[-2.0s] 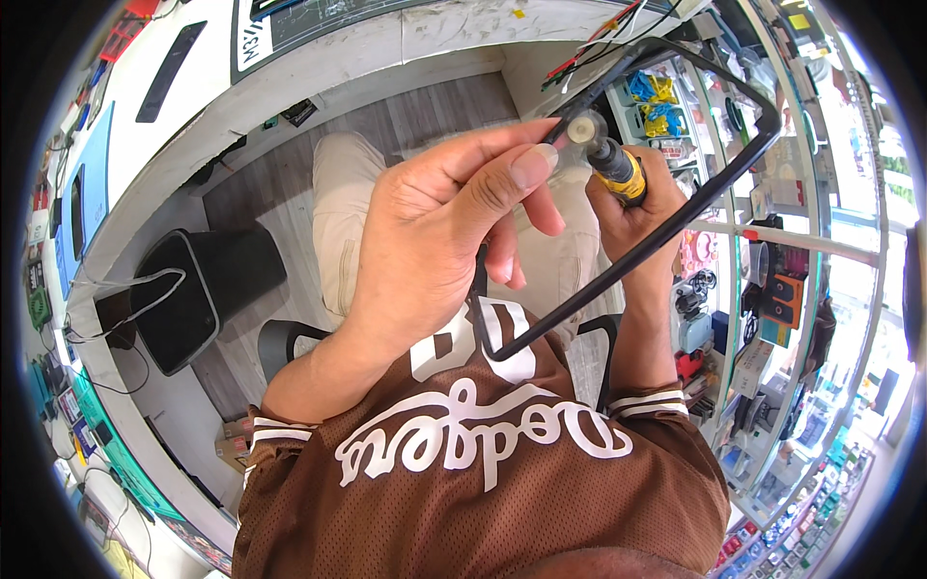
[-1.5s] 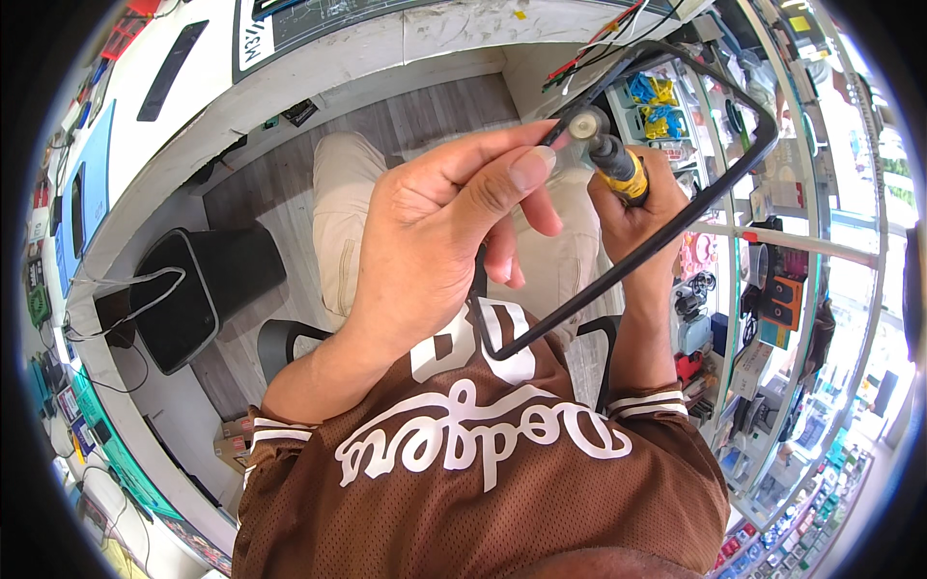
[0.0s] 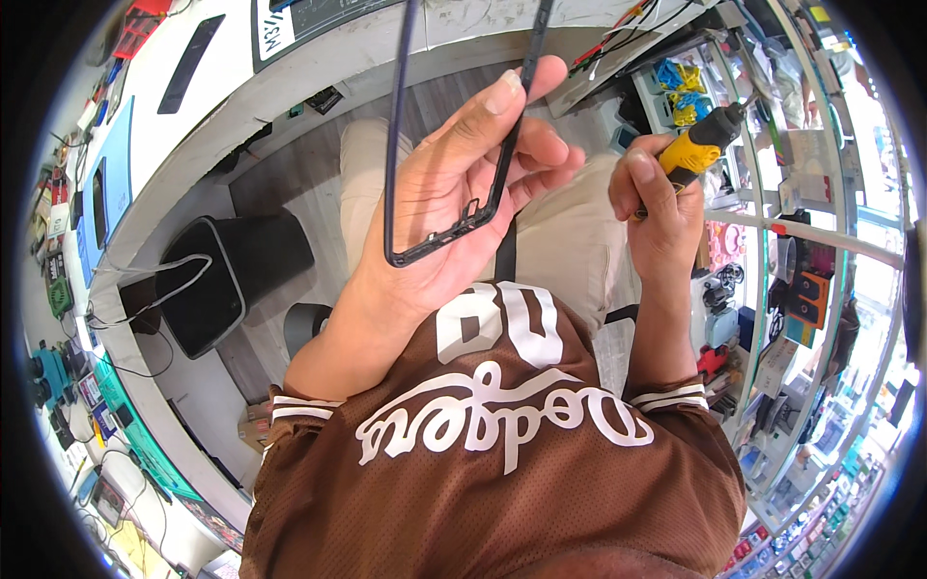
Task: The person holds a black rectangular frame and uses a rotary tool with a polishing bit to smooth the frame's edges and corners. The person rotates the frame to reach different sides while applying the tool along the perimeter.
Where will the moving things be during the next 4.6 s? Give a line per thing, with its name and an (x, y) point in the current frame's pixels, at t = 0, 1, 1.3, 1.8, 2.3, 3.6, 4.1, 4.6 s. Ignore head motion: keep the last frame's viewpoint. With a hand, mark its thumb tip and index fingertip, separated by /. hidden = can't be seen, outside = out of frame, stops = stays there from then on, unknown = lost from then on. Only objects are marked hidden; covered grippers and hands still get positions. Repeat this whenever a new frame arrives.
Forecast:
black rectangular phone frame: (463, 101) (416, 61) (493, 61) (633, 94) (645, 145) (613, 141) (634, 155) (662, 167)
yellow and black rotary tool: (691, 153) (655, 93) (671, 138) (711, 117) (722, 59) (613, 161) (629, 155) (647, 164)
left hand: (485, 88)/(547, 74) (447, 73)/(520, 54) (515, 81)/(587, 78) (630, 136)/(676, 177) (636, 185)/(678, 250) (518, 120)/(545, 108) (543, 132)/(560, 114) (577, 139)/(592, 121)
right hand: (627, 155)/(623, 154) (602, 87)/(597, 103) (623, 130)/(622, 138) (649, 99)/(645, 118) (661, 42)/(596, 3) (583, 165)/(601, 161) (608, 155)/(625, 149) (635, 157)/(655, 156)

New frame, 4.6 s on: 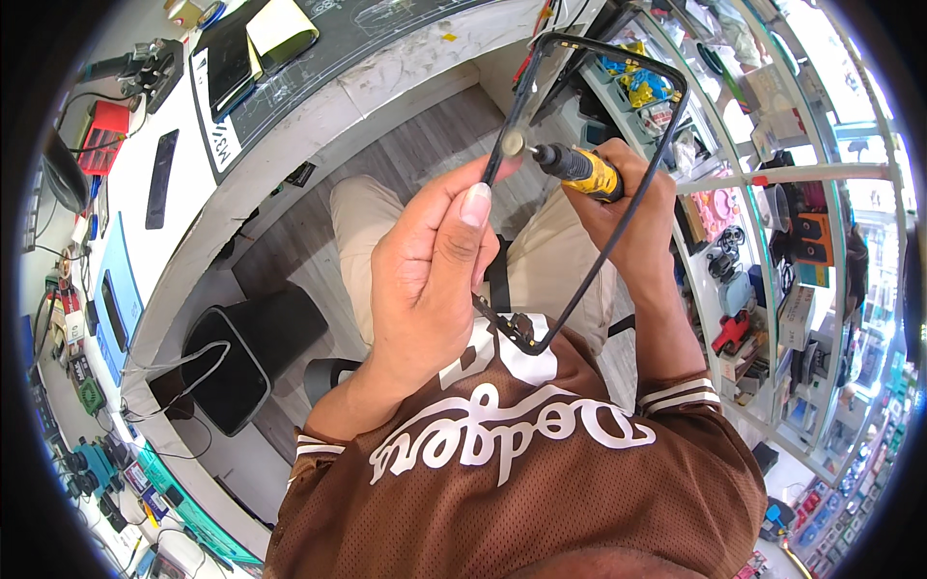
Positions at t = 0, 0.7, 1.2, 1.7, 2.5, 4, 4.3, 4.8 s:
black rectangular phone frame: (577, 185) (585, 194) (585, 196) (587, 195) (588, 193) (519, 165) stops
yellow and black rotary tool: (587, 172) (601, 158) (605, 161) (611, 154) (608, 162) (546, 157) (549, 146) (557, 133)
left hand: (476, 193)/(501, 161) (488, 201)/(511, 166) (488, 204)/(510, 171) (490, 210)/(514, 170) (493, 221)/(509, 174) (437, 189)/(453, 152) (440, 194)/(449, 152) (443, 197)/(453, 158)
right hand: (573, 170)/(592, 162) (582, 165)/(602, 156) (587, 164)/(604, 155) (588, 157)/(607, 151) (587, 163)/(608, 157) (525, 172)/(537, 150) (534, 156)/(550, 146) (544, 143)/(560, 137)

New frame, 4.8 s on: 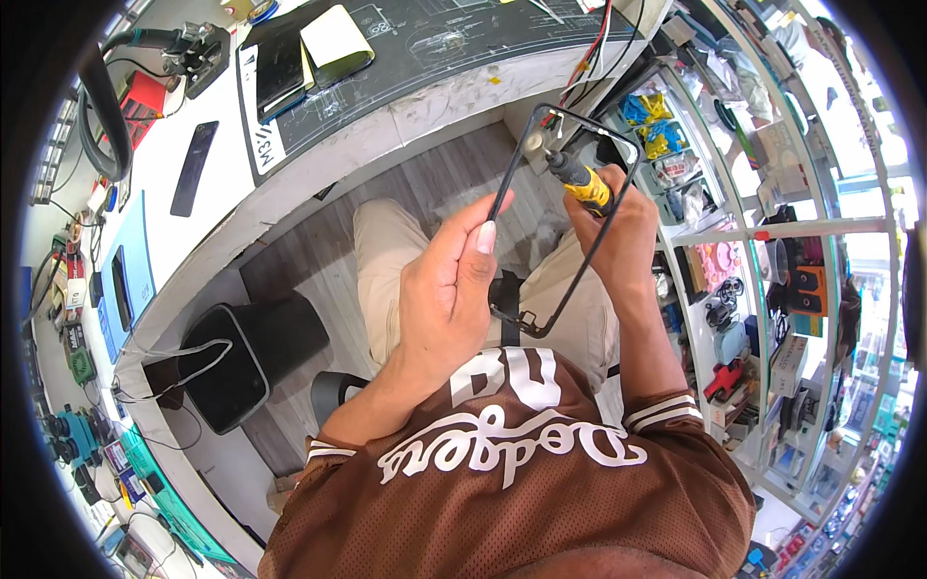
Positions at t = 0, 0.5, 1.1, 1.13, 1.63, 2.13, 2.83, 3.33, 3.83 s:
black rectangular phone frame: (558, 217) (559, 219) (562, 219) (564, 222) (566, 224) (499, 209) (496, 140) (426, 135) (379, 145)
yellow and black rotary tool: (585, 185) (590, 180) (570, 222) (572, 223) (586, 202) (550, 193) (680, 235) (655, 250) (654, 231)
left hand: (487, 235)/(497, 200) (491, 235)/(502, 203) (485, 225)/(511, 198) (486, 227)/(511, 200) (489, 231)/(517, 201) (464, 206)/(484, 187) (466, 147)/(481, 131) (429, 139)/(446, 122) (374, 148)/(403, 129)
right hand: (573, 193)/(587, 189) (571, 195)/(591, 188) (555, 235)/(572, 222) (556, 235)/(573, 222) (567, 215)/(578, 196) (548, 213)/(570, 196) (641, 266)/(650, 215) (651, 265)/(653, 202) (648, 240)/(647, 186)

